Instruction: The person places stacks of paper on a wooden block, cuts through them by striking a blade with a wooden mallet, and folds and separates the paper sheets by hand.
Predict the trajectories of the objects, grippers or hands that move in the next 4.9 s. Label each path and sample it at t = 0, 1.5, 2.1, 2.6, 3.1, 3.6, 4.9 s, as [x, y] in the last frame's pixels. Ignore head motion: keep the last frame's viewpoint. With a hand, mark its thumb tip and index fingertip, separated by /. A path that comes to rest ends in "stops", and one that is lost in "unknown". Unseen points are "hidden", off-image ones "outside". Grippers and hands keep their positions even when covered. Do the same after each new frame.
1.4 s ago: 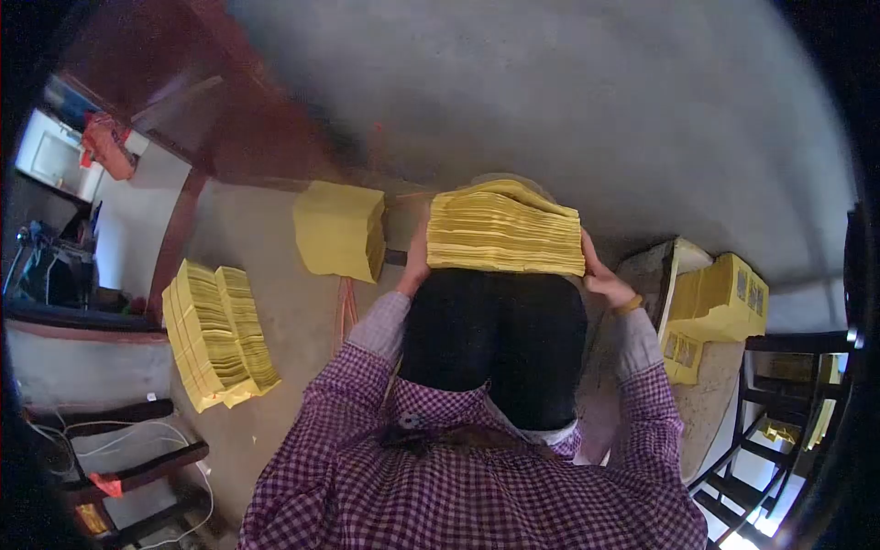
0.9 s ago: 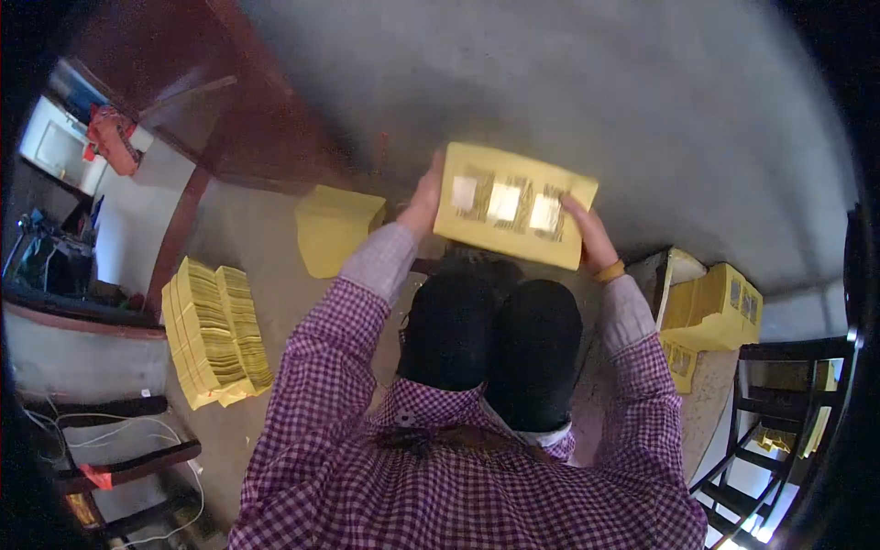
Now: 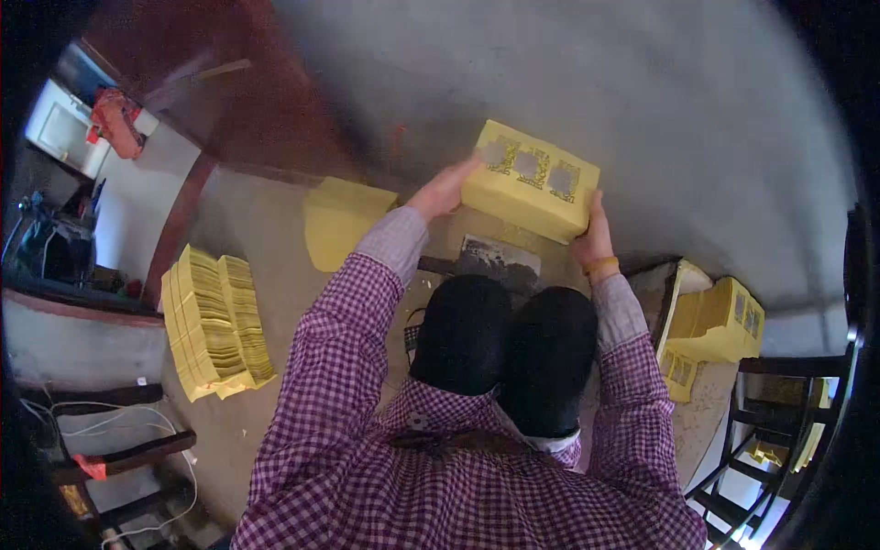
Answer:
thin stack of yellow printed paper: [344, 216] [344, 215] [343, 216] [346, 216] [344, 212] [361, 187] [501, 250]
left hand: [477, 152]/[495, 162] [362, 228]/[365, 197] [361, 223]/[361, 207] [356, 224]/[361, 199] [351, 214]/[352, 200] [314, 197]/[329, 178] [456, 244]/[460, 229]
right hand: [594, 189]/[569, 185] [602, 246]/[591, 234] [623, 256]/[610, 239] [614, 252]/[601, 236] [613, 254]/[603, 239] [491, 250]/[498, 218] [537, 275]/[551, 246]

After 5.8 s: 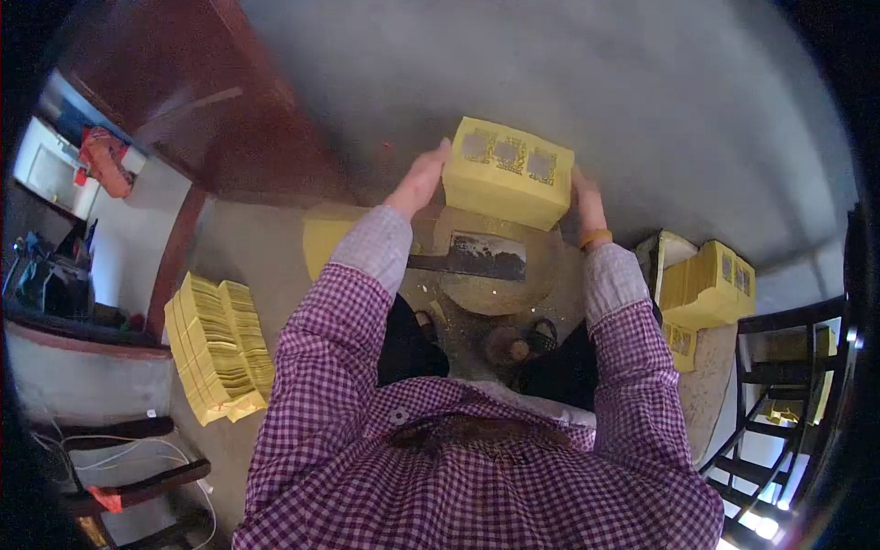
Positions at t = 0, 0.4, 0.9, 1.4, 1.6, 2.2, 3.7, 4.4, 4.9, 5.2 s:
metal cleaver: [481, 256] [481, 256] [481, 256] [481, 256] [481, 256] [485, 270] [486, 200] [478, 196] stops
wooden mallet: [506, 345] [506, 345] [506, 345] [506, 345] [506, 345] [506, 345] [506, 345] [516, 367] [581, 345] [601, 148]
left hand: [448, 142]/[463, 154] [458, 153]/[470, 162] [451, 159]/[465, 168] [451, 147]/[472, 161] [435, 150]/[455, 159] [455, 299]/[450, 269] [465, 255]/[455, 254] [459, 251]/[449, 255] [463, 247]/[451, 250] [462, 245]/[451, 248]
right hand: [571, 171]/[561, 171] [561, 169]/[544, 171] [550, 165]/[531, 167] [546, 172]/[529, 172] [555, 172]/[542, 172] [517, 193]/[529, 159] [513, 206]/[532, 173] [504, 393]/[508, 384] [593, 456]/[590, 429] [557, 251]/[573, 235]

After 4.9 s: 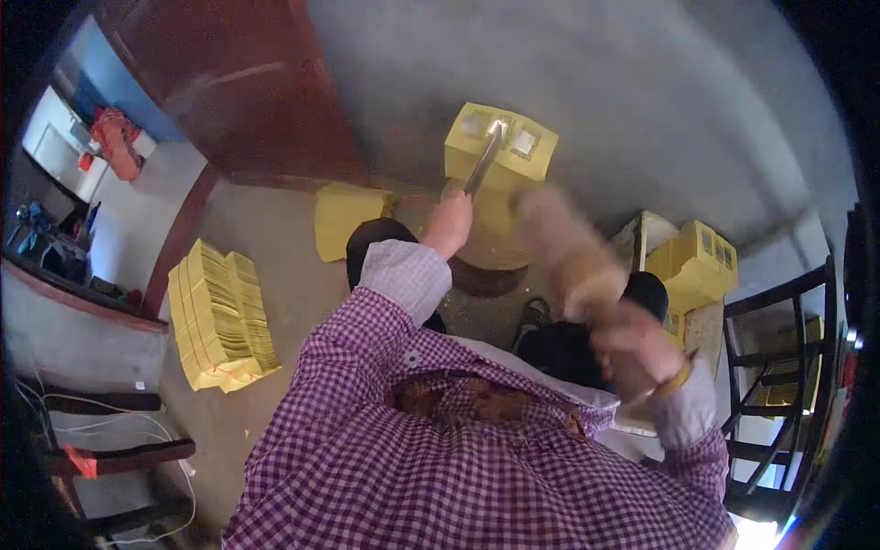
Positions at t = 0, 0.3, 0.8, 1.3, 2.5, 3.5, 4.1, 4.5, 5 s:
metal cleaver: [484, 161] [487, 158] [487, 158] [486, 161] [484, 165] [488, 166] [484, 181] [480, 194] [463, 227]
wooden mallet: [575, 264] [582, 121] [686, 19] outside [682, 56] [552, 0] [575, 10] [477, 148] [486, 150]
left hand: [470, 196]/[460, 201] [470, 193]/[460, 198] [471, 197]/[463, 204] [477, 198]/[470, 208] [473, 200]/[469, 214] [478, 204]/[470, 215] [477, 213]/[470, 220] [482, 208]/[472, 215] [454, 268]/[443, 251]
right hand: [599, 339]/[592, 320] [549, 190]/[561, 181] [620, 57]/[628, 68] [610, 39]/[623, 55] [567, 97]/[569, 105] [563, 95]/[585, 100] [561, 125]/[566, 133] [528, 224]/[532, 217] [522, 239]/[522, 235]

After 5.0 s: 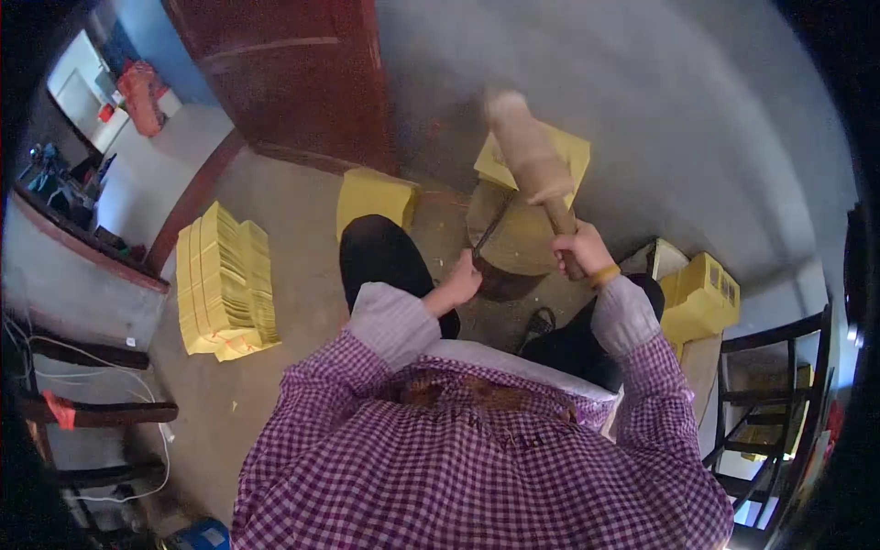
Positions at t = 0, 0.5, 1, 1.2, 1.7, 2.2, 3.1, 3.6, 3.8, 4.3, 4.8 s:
thick stack of yellow printed paper: [553, 157] [553, 157] [539, 150] [544, 148] [542, 148] [535, 155] stops
metal cleaver: [491, 227] [471, 254] [487, 232] [493, 223] [507, 204] [515, 197] [500, 213] [489, 232] [486, 236] [513, 191] [513, 193]
wooden mallet: [532, 157] [491, 220] [543, 316] [517, 319] [516, 301] [516, 301] [511, 328] [566, 244] [530, 190] [521, 265] [514, 318]
left hand: [479, 265]/[470, 248] [468, 271]/[475, 260] [530, 178]/[535, 184] [542, 161]/[541, 159] [491, 243]/[485, 244] [495, 235]/[488, 224] [470, 268]/[462, 272] [465, 269]/[469, 274] [467, 267]/[473, 269] [483, 257]/[489, 251] [500, 218]/[494, 224]
right hand: [554, 244]/[553, 241] [521, 310]/[525, 297] [607, 358]/[616, 340] [557, 328]/[562, 325] [534, 208]/[541, 201] [551, 177]/[555, 150] [506, 332]/[504, 339] [589, 335]/[585, 310] [532, 283]/[553, 249] [555, 342]/[563, 312] [547, 332]/[548, 320]

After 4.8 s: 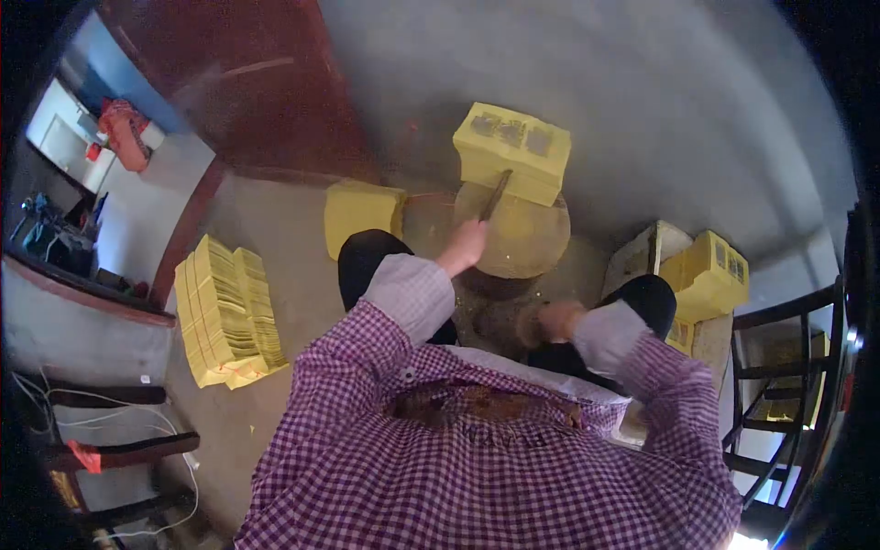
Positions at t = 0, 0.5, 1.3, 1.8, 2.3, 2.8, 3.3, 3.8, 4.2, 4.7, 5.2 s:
thick stack of yellow printed paper: [513, 153] [513, 153] [513, 153] [520, 152] [519, 152] [521, 179] [525, 163] [489, 171] [503, 169] [520, 141] [514, 150]
metal cleaver: [495, 197] [496, 199] [511, 220] [515, 213] stops
wooden mallet: [512, 324] [504, 306] stops
left hand: [485, 223]/[481, 229] [484, 227]/[476, 231] [475, 237]/[481, 217] [488, 112]/[475, 131] [483, 131]/[487, 149] [478, 203]/[479, 172] [494, 144]/[490, 156] [477, 159]/[532, 122] [486, 169]/[544, 142] [475, 97]/[468, 74] [482, 131]/[489, 141]
right hand: [547, 337]/[548, 323] [514, 239]/[516, 226] [583, 149]/[560, 151] [577, 141]/[548, 146] [558, 149]/[540, 161] [545, 223]/[565, 173] [562, 162]/[546, 171] [499, 173]/[530, 132] [566, 141]/[549, 134] [583, 109]/[538, 113] [571, 154]/[537, 152]

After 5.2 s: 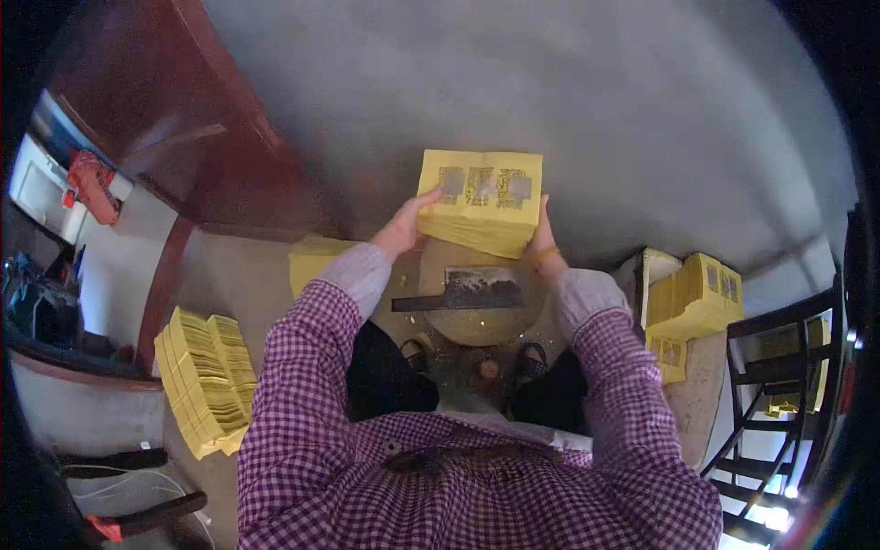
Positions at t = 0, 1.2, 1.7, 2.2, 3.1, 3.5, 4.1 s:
metal cleaver: [476, 289] [476, 289] [479, 300] [463, 242] [460, 230] stops
wooden mallet: [485, 367] [485, 367] [485, 367] [485, 367] [485, 367] [485, 367] [487, 385]
left hand: [440, 188]/[451, 195] [400, 198]/[397, 208] [440, 331]/[438, 300] [442, 293]/[436, 281] [443, 284]/[431, 281] [440, 277]/[429, 278] [441, 286]/[432, 288]
right hand: [546, 198]/[506, 197] [583, 176]/[575, 171] [501, 221]/[510, 189] [500, 225]/[511, 195] [499, 224]/[510, 194] [498, 225]/[510, 195] [488, 399]/[495, 387]

